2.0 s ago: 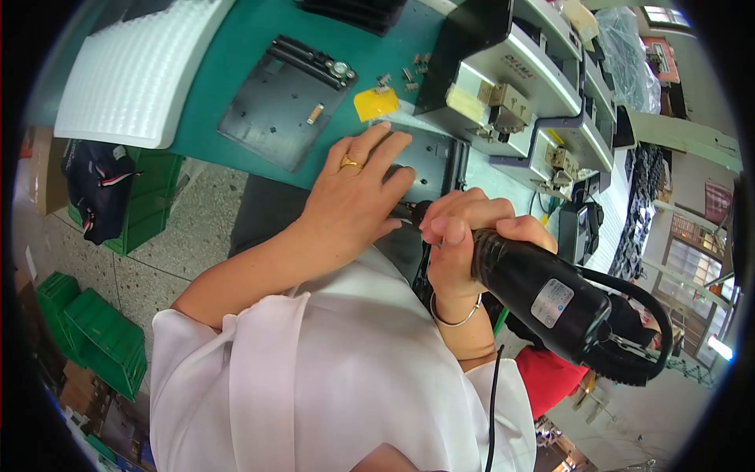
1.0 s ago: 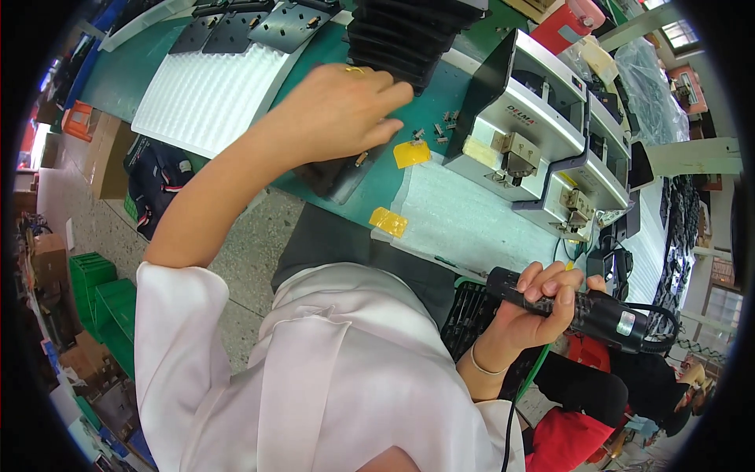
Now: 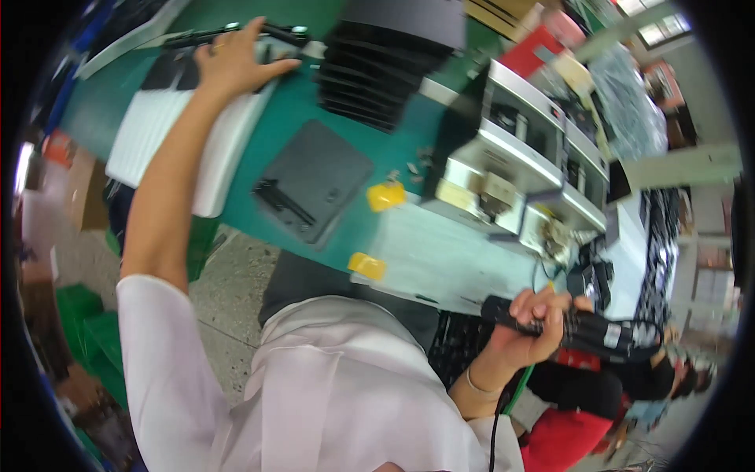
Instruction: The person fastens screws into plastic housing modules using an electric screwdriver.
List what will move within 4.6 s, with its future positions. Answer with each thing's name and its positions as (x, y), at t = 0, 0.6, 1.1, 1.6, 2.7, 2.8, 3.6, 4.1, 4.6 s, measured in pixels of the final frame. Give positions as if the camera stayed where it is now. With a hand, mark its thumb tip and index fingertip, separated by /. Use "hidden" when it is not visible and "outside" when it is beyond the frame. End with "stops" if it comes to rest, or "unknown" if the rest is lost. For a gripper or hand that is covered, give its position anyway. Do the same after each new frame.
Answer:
black electric screwdriver: (569, 329) (600, 277) (600, 265) (605, 201) (565, 319) (565, 319) (563, 318) (553, 320) (591, 305)
black plastic housing panel: (271, 50) (284, 55) (277, 68) (407, 279) (417, 257) stops
left hand: (290, 67)/(259, 21) (282, 74)/(259, 26) (262, 84)/(244, 25) (367, 329)/(398, 251) (418, 306)/(451, 300) (420, 307)/(450, 299) (423, 303)/(450, 296) (423, 308)/(452, 298) (424, 302)/(454, 295)
right hand: (558, 310)/(585, 293) (599, 242)/(628, 235) (581, 220)/(617, 215) (554, 172)/(586, 155) (543, 289)/(583, 268) (544, 290)/(584, 271) (539, 288)/(577, 273) (508, 281)/(553, 282) (604, 279)/(632, 266)

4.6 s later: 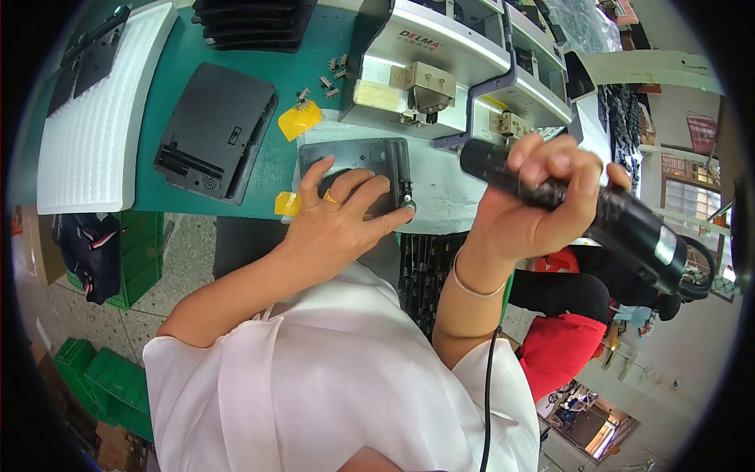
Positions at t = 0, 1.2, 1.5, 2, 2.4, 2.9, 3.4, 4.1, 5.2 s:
black electric screwdriver: (578, 206) (566, 220) (539, 242) (539, 246) (529, 256) (564, 234) (611, 219) (618, 187) (514, 223)
left hand: (374, 231)/(405, 216) (374, 233)/(393, 201) (376, 229)/(403, 208) (377, 232)/(403, 209) (374, 232)/(402, 210) (371, 234)/(400, 213) (372, 231)/(398, 208) (354, 240)/(380, 207) (343, 237)/(359, 220)
right hand: (590, 172)/(620, 157) (545, 196)/(584, 160) (503, 218)/(545, 196) (499, 219)/(547, 198) (479, 224)/(534, 206) (547, 212)/(579, 195) (609, 180)/(631, 187) (602, 144)/(625, 144) (443, 195)/(493, 169)

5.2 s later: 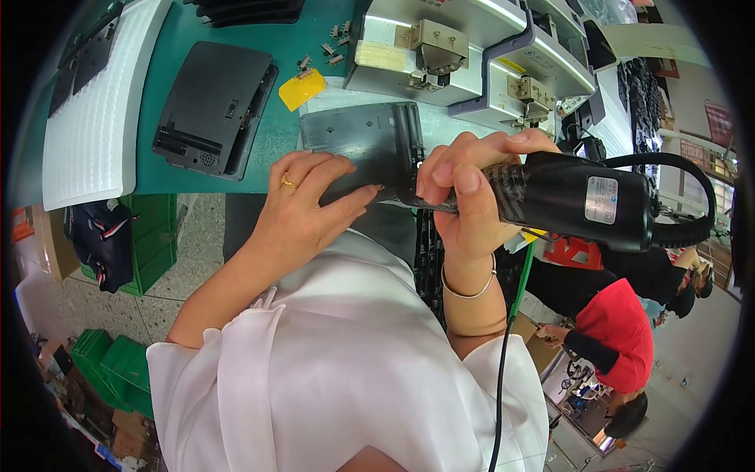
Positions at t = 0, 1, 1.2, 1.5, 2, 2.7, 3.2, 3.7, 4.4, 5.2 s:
black electric screwdriver: (540, 195) (563, 235) (631, 233) (636, 210) (650, 165) (525, 210) (493, 218) (485, 209) (520, 244) (564, 222)
black plastic housing panel: (360, 151) (365, 151) (370, 148) (368, 147) (366, 145) (364, 148) (367, 146) (367, 144) (369, 152) (124, 120)
left hand: (353, 212)/(370, 192) (362, 209)/(372, 187) (369, 207)/(375, 185) (367, 207)/(372, 185) (363, 210)/(371, 183) (365, 209)/(369, 186) (368, 209)/(371, 185) (372, 211)/(372, 185) (357, 199)/(357, 146) (103, 160)/(77, 142)
right hand: (459, 161)/(515, 134) (510, 210)/(567, 178) (636, 198)/(664, 201) (637, 164)/(662, 176) (631, 124)/(656, 124) (465, 184)/(528, 144) (406, 191)/(497, 131) (413, 177)/(495, 145) (496, 215)/(552, 179) (569, 204)/(594, 179)

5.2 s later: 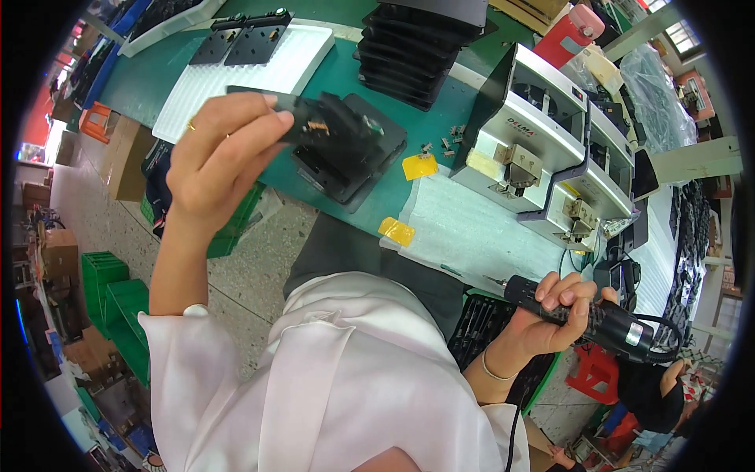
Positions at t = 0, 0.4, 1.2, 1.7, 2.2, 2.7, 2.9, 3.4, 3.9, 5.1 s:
black electric screwdriver: (580, 316) (578, 308) (569, 305) (564, 299) (563, 291) (565, 299) (586, 295) (629, 255) (623, 213) (592, 275)
black plastic housing panel: (324, 130) (314, 85) (343, 154) (352, 152) stops
black plastic housing panel: (256, 42) (256, 42) (256, 42) (256, 42) (256, 42) (263, 39) (259, 38) (242, 50) (408, 226) (452, 223)
left hand: (278, 140)/(283, 117) (308, 120)/(322, 102) (384, 145)/(366, 94) (325, 200)/(367, 122) (380, 159)/(350, 89) (287, 58)/(242, 41) (279, 58)/(237, 39) (250, 74)/(211, 54) (362, 290)/(357, 199) (458, 276)/(481, 267)
right hand: (587, 301)/(612, 285) (571, 289)/(599, 271) (560, 283)/(589, 268) (554, 276)/(582, 262) (551, 269)/(578, 256) (555, 277)/(583, 265) (576, 275)/(605, 258) (621, 211)/(660, 209) (598, 169)/(636, 168) (567, 241)/(603, 233)

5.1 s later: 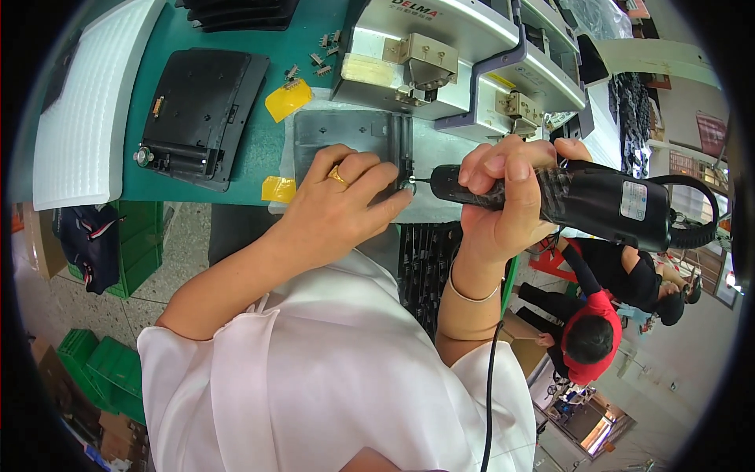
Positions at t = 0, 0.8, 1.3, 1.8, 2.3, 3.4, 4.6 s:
black electric screwdriver: (560, 197) (548, 200) (607, 143) (605, 113) (597, 88) (556, 235) (624, 236)
left hand: (380, 213)/(405, 197) (393, 209)/(406, 195) (407, 196)/(404, 196) (407, 195)/(402, 193) (405, 191)/(405, 193) (396, 179)/(402, 182) (357, 216)/(369, 155)
right hand: (519, 155)/(564, 137) (489, 158)/(545, 154) (584, 81)/(626, 85) (555, 45)/(608, 52) (540, 34)/(585, 22) (517, 202)/(564, 180) (636, 208)/(654, 208)

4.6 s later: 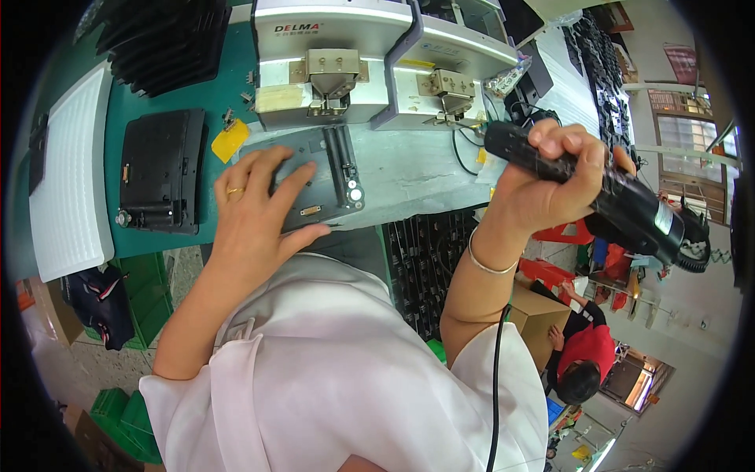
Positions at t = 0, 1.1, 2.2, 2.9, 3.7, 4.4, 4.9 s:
black electric screwdriver: (592, 186) (585, 98) (427, 205) (586, 179) (585, 154) (518, 174) (446, 197)
left hand: (316, 231)/(311, 172) (303, 233)/(282, 175) (301, 234)/(308, 213) (304, 232)/(299, 217) (304, 233)/(298, 214) (310, 232)/(301, 209) (324, 222)/(324, 212)
right hand: (597, 152)/(622, 147) (540, 62)/(568, 50) (328, 191)/(379, 159) (583, 140)/(618, 135) (565, 105)/(603, 112) (510, 152)/(540, 105) (417, 196)/(458, 107)

